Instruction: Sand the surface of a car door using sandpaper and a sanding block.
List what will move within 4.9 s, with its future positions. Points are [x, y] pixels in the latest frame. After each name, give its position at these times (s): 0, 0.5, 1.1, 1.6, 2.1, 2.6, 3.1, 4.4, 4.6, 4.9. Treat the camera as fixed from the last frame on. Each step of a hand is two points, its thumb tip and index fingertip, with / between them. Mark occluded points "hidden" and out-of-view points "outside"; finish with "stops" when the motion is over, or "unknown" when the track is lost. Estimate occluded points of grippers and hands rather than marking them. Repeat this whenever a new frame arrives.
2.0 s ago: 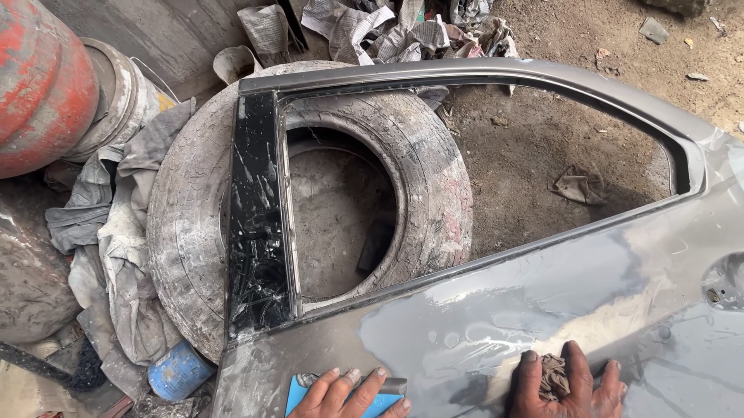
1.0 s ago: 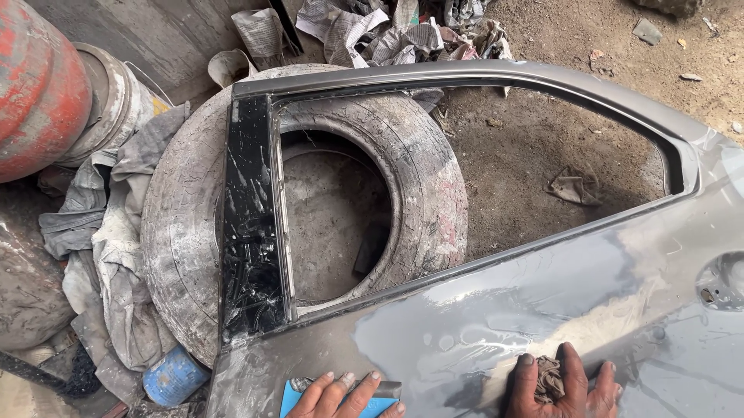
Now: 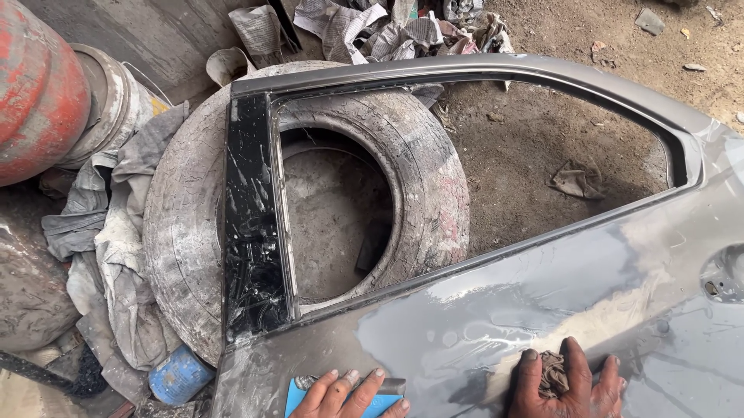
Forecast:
wet brown rag: [552, 374] [552, 372] [553, 370] [552, 370] [552, 370] [553, 369] [551, 370] hidden hidden [591, 353]

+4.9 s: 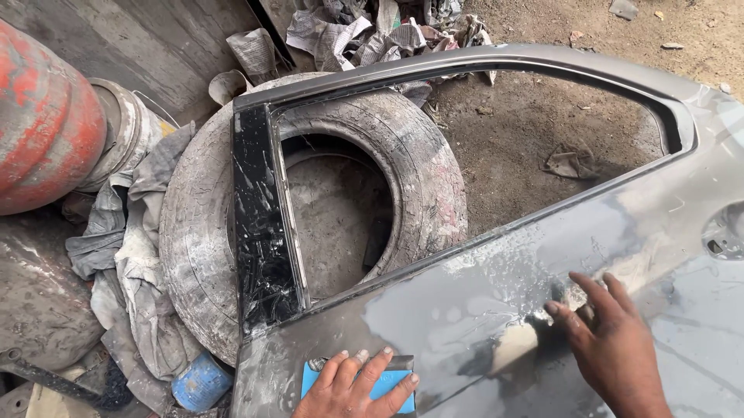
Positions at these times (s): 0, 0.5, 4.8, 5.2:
wet brown rag: [587, 317] [559, 329] [565, 333] [565, 335]
right hand: [555, 301]/[570, 295] [523, 370]/[565, 272] [524, 365]/[564, 275] [527, 372]/[563, 275]

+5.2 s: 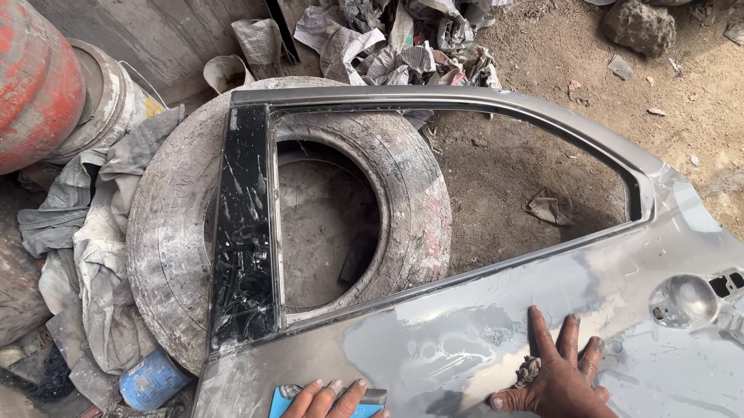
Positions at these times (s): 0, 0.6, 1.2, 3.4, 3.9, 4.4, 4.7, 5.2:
blue sanding block with sandpaper: hidden [328, 405] [329, 406] [352, 416] [342, 416] outside [334, 414] [375, 370]
wet brown rag: [530, 372] [531, 372] [531, 373] hidden hidden hidden [495, 383] [476, 368]

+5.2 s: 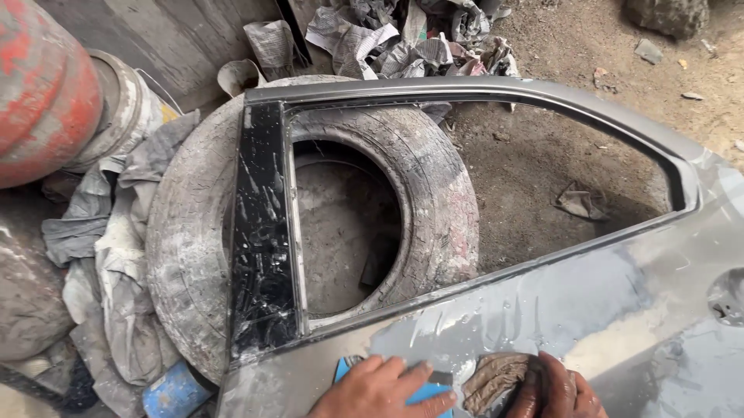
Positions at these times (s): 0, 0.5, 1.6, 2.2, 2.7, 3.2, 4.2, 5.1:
blue sanding block with sandpaper: [393, 389] [381, 416] [330, 364] [316, 408] [340, 409] [332, 416] hidden [370, 377]
wet brown rag: [500, 382] [504, 397] [484, 389] [493, 389] [501, 392] [502, 391] [490, 385] [487, 385]
left hand: outside/[439, 385] outside/[429, 411] [375, 410]/[378, 357] outside/[370, 375] outside/[402, 402] outside/[400, 398] unknown
right hand: [535, 377]/[545, 366] [537, 386]/[544, 374] [520, 393]/[538, 366] [522, 389]/[538, 365] [529, 396]/[550, 366] [529, 391]/[546, 367] [525, 386]/[538, 356] [520, 388]/[538, 362]

